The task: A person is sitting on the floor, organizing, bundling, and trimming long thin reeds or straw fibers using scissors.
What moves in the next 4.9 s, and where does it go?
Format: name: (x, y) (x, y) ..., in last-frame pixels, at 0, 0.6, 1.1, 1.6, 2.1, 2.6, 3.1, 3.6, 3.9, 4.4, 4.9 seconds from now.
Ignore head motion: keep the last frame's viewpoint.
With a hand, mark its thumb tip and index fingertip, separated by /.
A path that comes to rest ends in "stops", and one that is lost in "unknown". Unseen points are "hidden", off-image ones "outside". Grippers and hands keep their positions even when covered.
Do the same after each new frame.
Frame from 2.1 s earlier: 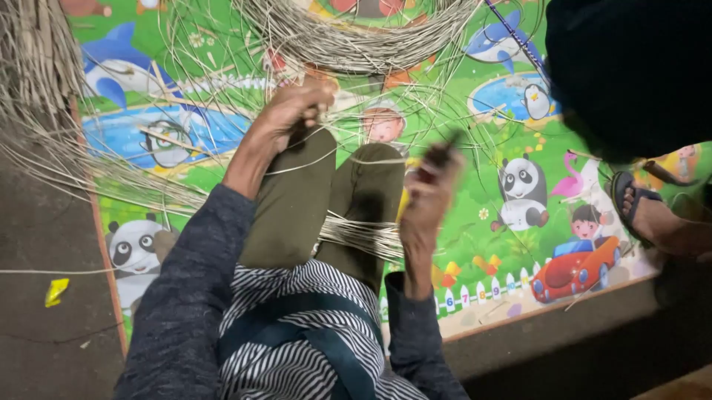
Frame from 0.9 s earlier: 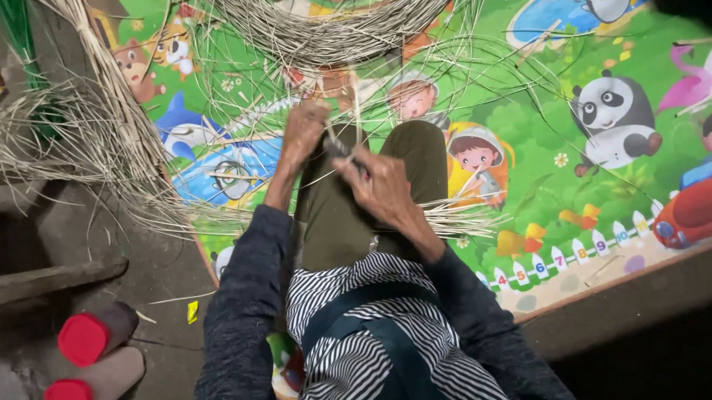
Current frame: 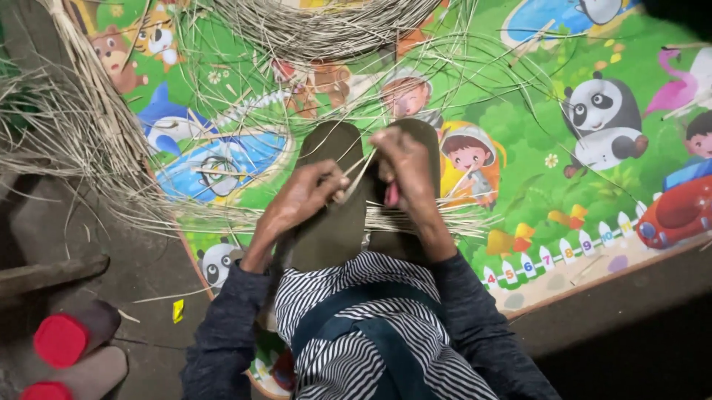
pink-handled scissors: (390, 178) hidden hidden (452, 174) (378, 154) (364, 149) (384, 191) (485, 175) (527, 179) (359, 158) (370, 151)
thin reed strand: (358, 172) (328, 145) (355, 154) (349, 141) (375, 147) (357, 152) (344, 150) (332, 151) (340, 161) (331, 192) (341, 198)
left hand: (343, 183)/(344, 189) (304, 157)/(311, 172) (353, 165)/(354, 175) (248, 146)/(254, 150) (367, 162)/(368, 142) (359, 156)/(361, 155) (321, 145)/(322, 145) (183, 158)/(181, 159) (165, 176)/(146, 166) (312, 127)/(323, 138) (326, 135)/(329, 130)
right hand: (376, 136)/(378, 139) (460, 150)/(443, 151) (361, 155)/(353, 175) (465, 135)/(456, 176) (379, 144)/(373, 169) (363, 152)/(358, 181) (380, 153)/(372, 182) (496, 155)/(488, 178) (557, 140)/(532, 160) (338, 171)/(364, 172) (337, 162)/(362, 146)

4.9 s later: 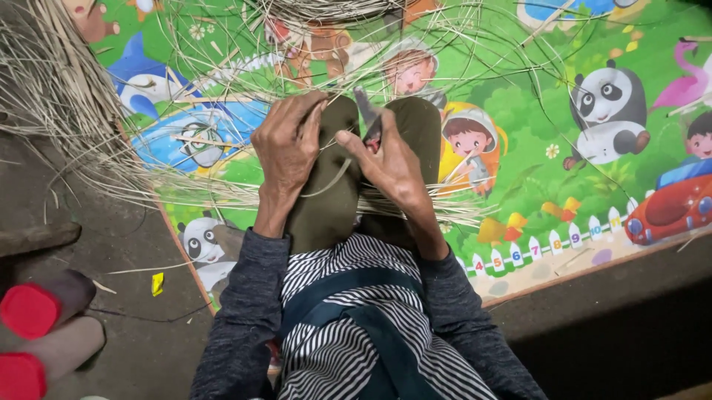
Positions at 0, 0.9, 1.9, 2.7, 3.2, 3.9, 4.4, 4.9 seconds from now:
pink-handled scissors: (370, 122) (350, 110) (366, 102) (392, 86) (395, 83) (480, 113) (381, 172) (513, 144)
thin reed strand: (337, 172) (345, 153) (351, 103) (333, 132) (339, 147) (313, 88) (323, 134) (312, 173)
left hand: (323, 102)/(327, 97) (330, 117)/(339, 117) (348, 106)/(351, 79) (299, 155)/(304, 161) (306, 184)/(315, 187) (187, 137)/(158, 120) (261, 133)/(256, 114) (43, 188)/(50, 202)
right hand: (335, 132)/(362, 117) (348, 113)/(344, 143) (359, 105)/(372, 118) (384, 89)/(390, 125) (392, 84)/(392, 113) (515, 63)/(464, 60) (380, 119)/(357, 100) (541, 134)/(535, 110)

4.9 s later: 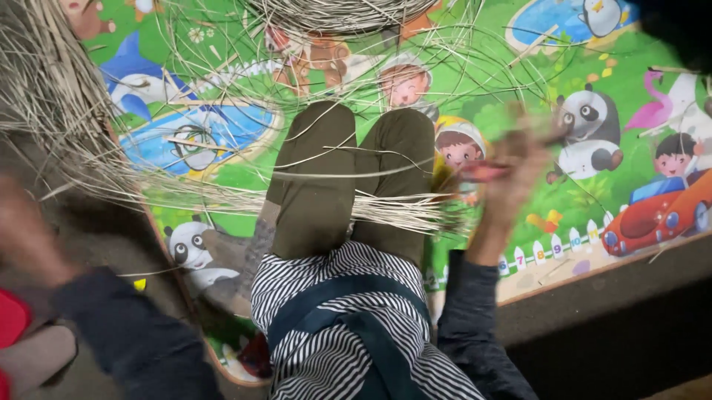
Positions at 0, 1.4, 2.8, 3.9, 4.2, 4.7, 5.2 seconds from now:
pink-handled scissors: (506, 159) hidden (474, 118) (394, 150) (395, 160) (625, 69) (441, 107)
thin reed strand: (300, 176) (367, 159) (380, 106) (282, 179) hidden hidden hidden
left hand: (5, 181)/(12, 197) (345, 163)/(345, 157) (313, 106)/(311, 98) (280, 181)/(289, 183) (277, 163)/(279, 165) (293, 129)/(285, 102) (306, 114)/(302, 98)
right hand: (533, 151)/(527, 128) (450, 134)/(452, 115) (455, 126)/(458, 128) (381, 165)/(401, 149) (399, 171)/(403, 156) (609, 49)/(605, 50) (433, 111)/(451, 92)

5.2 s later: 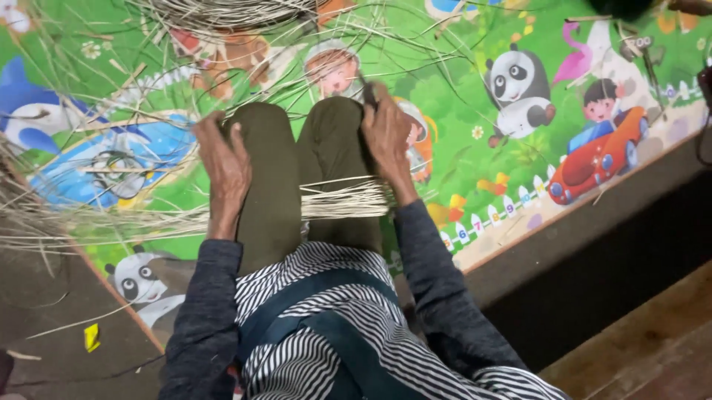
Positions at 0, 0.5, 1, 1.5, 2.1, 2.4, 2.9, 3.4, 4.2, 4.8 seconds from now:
pink-handled scissors: (369, 98) (397, 87) (388, 56) (346, 101) (301, 122) (274, 135) (277, 123) (286, 185) (279, 187) (312, 181)
thin reed strand: hidden hidden hidden hidden (232, 118) (250, 133) (252, 127) (261, 129) (255, 154) (247, 131)
left hand: (233, 125)/(226, 109) (219, 118)/(181, 91) (215, 94)/(173, 71) (172, 60)/(187, 69) (233, 116)/(226, 95) (248, 137)/(236, 113) (244, 137)/(245, 120) (249, 138)/(261, 143) (254, 160)/(258, 172) (183, 136)/(194, 141)
right hand: (363, 103)/(376, 82) (396, 88)/(398, 82) (371, 54)/(391, 50) (348, 117)/(351, 111) (282, 158)/(280, 171) (278, 135)/(262, 156) (269, 136)/(262, 132) (270, 147)/(268, 170) (277, 146)/(263, 168) (315, 145)/(305, 167)

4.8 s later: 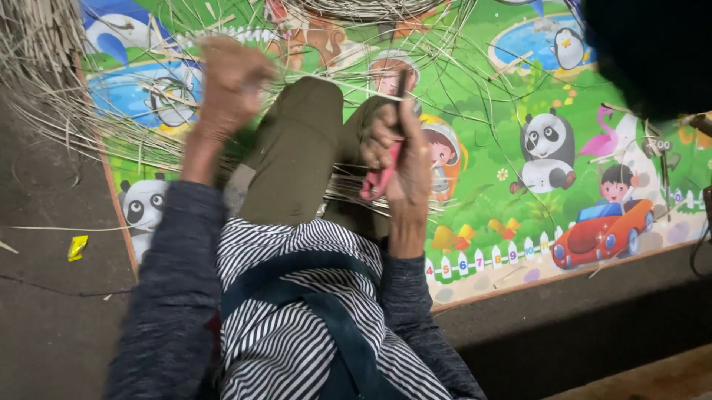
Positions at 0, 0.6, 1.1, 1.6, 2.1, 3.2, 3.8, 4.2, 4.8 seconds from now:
pink-handled scissors: (393, 136) (363, 96) (341, 98) (338, 127) (462, 149) (331, 106) (298, 141) (339, 130) (333, 123)
thin reed strand: (339, 82) (316, 101) (333, 104) (330, 105) hidden (329, 115) (311, 126) (317, 120) (329, 107)
left hand: (266, 74)/(276, 80) (302, 157)/(271, 87) (326, 105)/(331, 105) (319, 96)/(316, 105) (157, 88)/(155, 93) (321, 118)/(320, 125) (264, 62)/(268, 71) (252, 64)/(259, 64) (319, 114)/(320, 115)
right hand: (410, 104)/(392, 121) (361, 103)/(357, 118) (340, 104)/(328, 123) (343, 108)/(332, 131) (481, 127)/(476, 119) (327, 111)/(328, 131) (291, 149)/(297, 160) (328, 131)/(336, 152) (337, 103)/(328, 132)

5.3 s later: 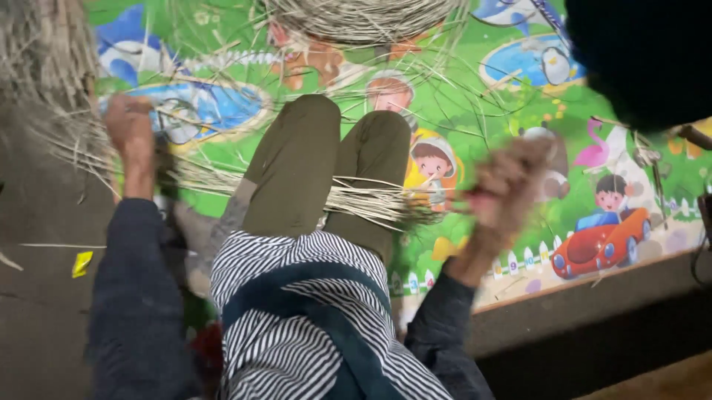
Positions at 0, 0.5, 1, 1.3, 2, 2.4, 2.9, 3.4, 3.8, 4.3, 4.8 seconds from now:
pink-handled scissors: (501, 191) (332, 151) (604, 147) (531, 147) (362, 146) (385, 147) (340, 153) (369, 149) (431, 164) (351, 185) (459, 155)
thin reed strand: (348, 104) (363, 93) (353, 90) (348, 89) (353, 109) (338, 89) (337, 102) (342, 98) (318, 88) (341, 123) (330, 139)
left hand: (148, 92)/(144, 101) (305, 107)/(312, 107) (221, 66)/(222, 76) (335, 78)/(338, 94) (345, 105)/(359, 112) (304, 84)/(320, 82) (338, 100)/(340, 121) (316, 86)/(312, 121) (161, 58)/(171, 77) (273, 72)/(283, 67) (238, 63)/(262, 103)
right hand: (522, 152)/(540, 119) (351, 98)/(325, 104) (619, 138)/(624, 123) (413, 175)/(407, 172) (373, 106)/(350, 123) (403, 102)/(389, 122) (351, 110)/(337, 124) (390, 108)/(376, 136) (455, 121)/(446, 145) (363, 142)/(339, 162) (442, 151)/(443, 163)

